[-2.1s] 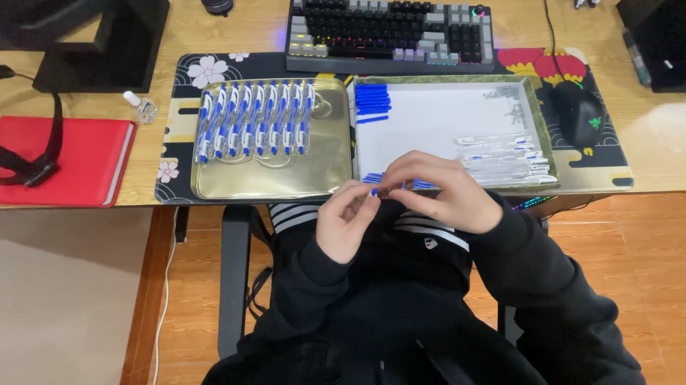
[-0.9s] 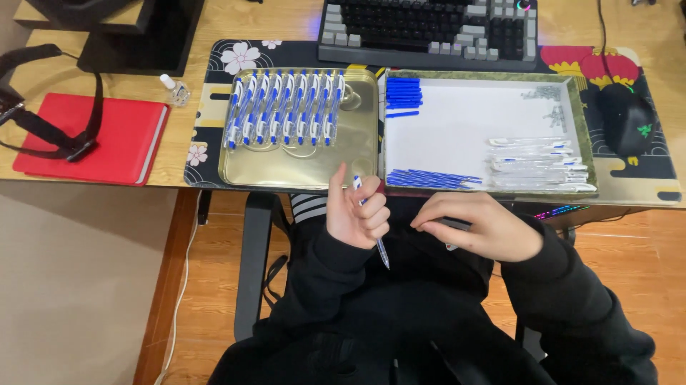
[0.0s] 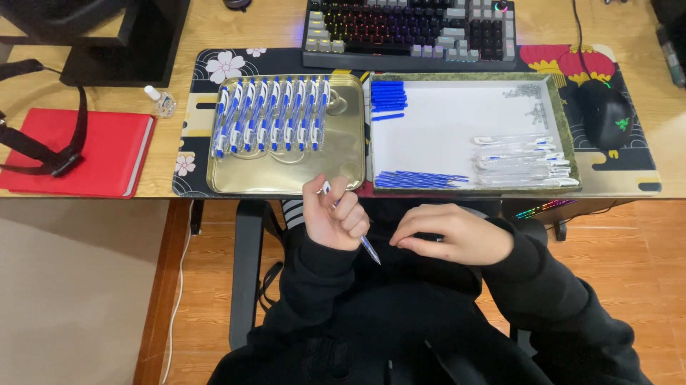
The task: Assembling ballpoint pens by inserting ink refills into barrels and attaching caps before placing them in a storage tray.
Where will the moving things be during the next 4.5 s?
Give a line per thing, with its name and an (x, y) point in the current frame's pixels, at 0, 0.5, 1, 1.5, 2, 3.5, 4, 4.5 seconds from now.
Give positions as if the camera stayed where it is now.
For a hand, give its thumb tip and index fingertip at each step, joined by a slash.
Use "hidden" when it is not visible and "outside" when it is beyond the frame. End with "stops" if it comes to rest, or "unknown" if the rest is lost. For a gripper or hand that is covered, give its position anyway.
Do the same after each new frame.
blue and white ballpoint pen: (353, 225) (354, 207) (410, 182) (332, 140) (344, 124) (329, 113) stops
clear pen barrel with white clip: (510, 140) (510, 140) (510, 140) (510, 140) (510, 140) (492, 129) (418, 202) (409, 185)
left hand: (320, 175)/(329, 204) (322, 176)/(338, 186) (380, 200)/(380, 192) (332, 147)/(334, 142) (344, 148)/(344, 137) (373, 182)/(377, 171) (413, 210)/(417, 187) (399, 198)/(406, 181)
right hand: (402, 241)/(389, 246) (383, 251)/(374, 242) (455, 173)/(434, 178) (445, 180)/(423, 167) (436, 190)/(414, 186) (480, 132)/(483, 125) (421, 210)/(407, 195) (526, 99)/(529, 104)

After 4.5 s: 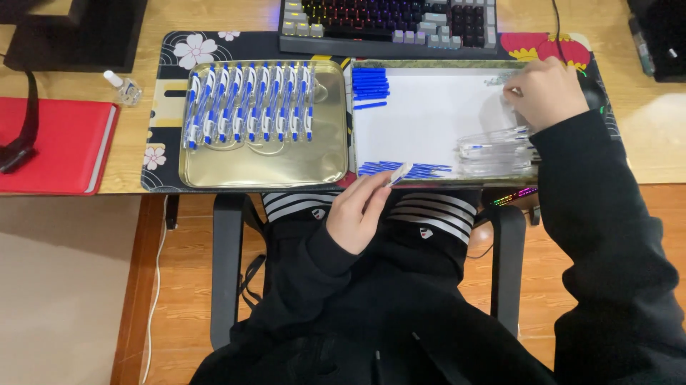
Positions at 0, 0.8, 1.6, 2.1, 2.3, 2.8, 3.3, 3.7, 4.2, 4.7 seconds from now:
clear pen barrel with white clip: (394, 178) (407, 187) (412, 190) (414, 192) (413, 192) (415, 193) (415, 191) (415, 194) (411, 193) (399, 190)
left hand: (385, 191)/(391, 173) (395, 198)/(402, 179) (399, 201)/(407, 183) (400, 203)/(408, 186) (400, 201)/(409, 185) (401, 205)/(410, 186) (401, 202)/(409, 184) (404, 206)/(411, 191) (402, 199)/(409, 187) (397, 198)/(398, 184)
right hand: (509, 88)/(510, 94) (509, 97)/(519, 94) (501, 97)/(507, 100) (513, 90)/(514, 93) (504, 98)/(513, 102) (502, 95)/(519, 99) (481, 103)/(476, 108) (474, 103)/(469, 97) (470, 122)/(465, 111) (424, 182)/(416, 180)

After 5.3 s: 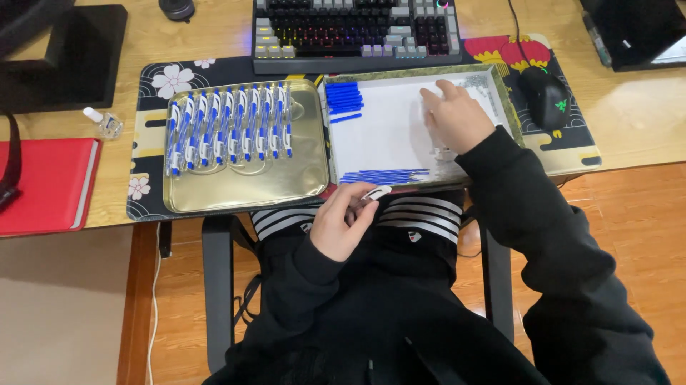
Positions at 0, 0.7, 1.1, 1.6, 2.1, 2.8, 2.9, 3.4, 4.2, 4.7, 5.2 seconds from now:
clear pen barrel with white clip: (373, 195) (377, 196) (372, 197) (354, 191) (351, 192) (340, 197) (337, 197) (346, 201) (343, 202) (333, 190) (337, 199)
thin blue ink refill: hidden hidden (388, 174) (379, 140) (391, 148) (392, 158) (391, 160) hidden hidden hidden hidden
blue pen plunger cap: (345, 119) (345, 119) (345, 119) (345, 119) (345, 119) (345, 119) (345, 119) (345, 119) (349, 129) (361, 176) (362, 186)
left hand: (374, 204)/(373, 189) (378, 206)/(378, 189) (373, 204)/(371, 187) (361, 195)/(363, 177) (360, 193)/(368, 174) (358, 191)/(359, 185) (352, 190)/(353, 184) (366, 194)/(358, 190) (358, 194)/(353, 189) (343, 187)/(343, 175) (354, 195)/(354, 183)
right hand: (429, 113)/(420, 94) (412, 134)/(411, 133) (385, 175)/(387, 173) (393, 147)/(386, 140) (392, 165)/(379, 108) (399, 151)/(417, 130) (400, 154)/(413, 127) (372, 130)/(365, 125) (361, 129)/(365, 127) (374, 174)/(368, 168) (375, 180)/(364, 177)

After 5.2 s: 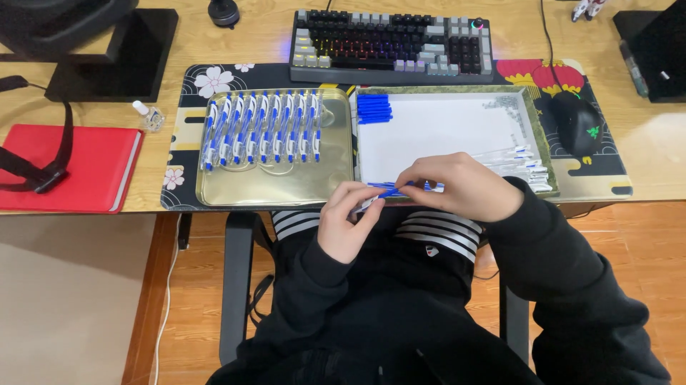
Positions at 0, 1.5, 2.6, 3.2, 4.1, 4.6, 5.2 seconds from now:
clear pen barrel with white clip: (364, 204) (375, 215) (398, 236) (367, 206) (366, 204) (357, 204) (284, 158)
left hand: (381, 202)/(383, 191) (395, 214)/(391, 201) (412, 247)/(413, 224) (370, 212)/(374, 184) (364, 209)/(372, 185) (358, 208)/(368, 190) (284, 167)/(268, 135)
right hand: (403, 189)/(393, 185) (394, 205)/(383, 211) (415, 239)/(392, 206) (411, 239)/(390, 226) (405, 246)/(385, 236) (407, 65)/(396, 52) (405, 55)/(387, 35)

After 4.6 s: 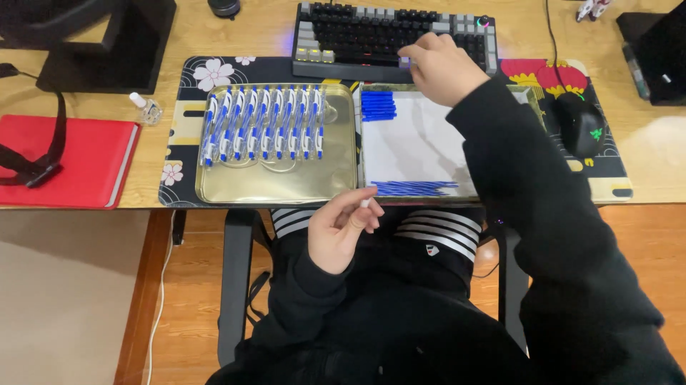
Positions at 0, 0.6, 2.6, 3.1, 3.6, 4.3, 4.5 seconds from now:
clear pen barrel with white clip: (364, 205) (286, 156) (329, 122) stops
clear pen barrel with white clip: hidden hidden hidden hidden (518, 164) (494, 159) (487, 155)
left hand: (368, 211)/(377, 192) (291, 167)/(275, 134) unknown
right hand: (414, 64)/(403, 50) (410, 53)/(392, 32) unknown

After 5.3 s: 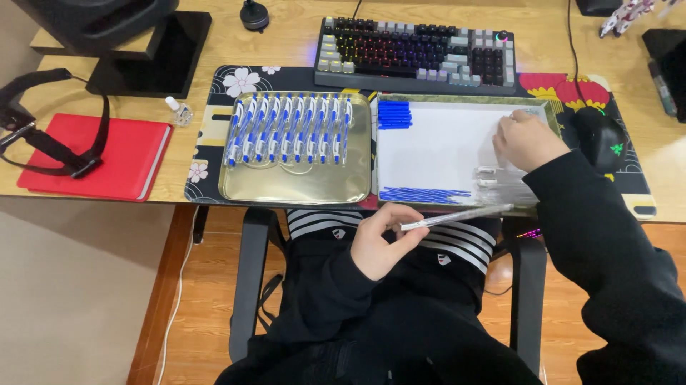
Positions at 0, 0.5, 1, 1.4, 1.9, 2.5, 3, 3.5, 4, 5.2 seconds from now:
clear pen barrel with white clip: (456, 216) (433, 234) (430, 240) (427, 237) (417, 219) (417, 228) (412, 218) (413, 215) (407, 212) (396, 215)
thin blue ink refill: hidden hidden hidden hidden hidden hidden hidden (409, 196) (433, 157) hidden
left hand: (424, 231)/(421, 220) (425, 236)/(425, 225) (427, 236)/(429, 227) (427, 235)/(429, 228) (423, 225)/(427, 204) (425, 229)/(431, 211) (418, 219)/(422, 203) (416, 218)/(420, 204) (409, 214)/(418, 198) (409, 211)/(412, 204)
right hand: (498, 139)/(502, 136) (505, 124)/(512, 128) (501, 118)/(509, 121) (500, 118)/(507, 116) (490, 133)/(486, 124) (441, 220)/(430, 215) (431, 190)/(423, 183) (406, 196)/(406, 194) (433, 157)/(426, 123) (603, 121)/(624, 102)

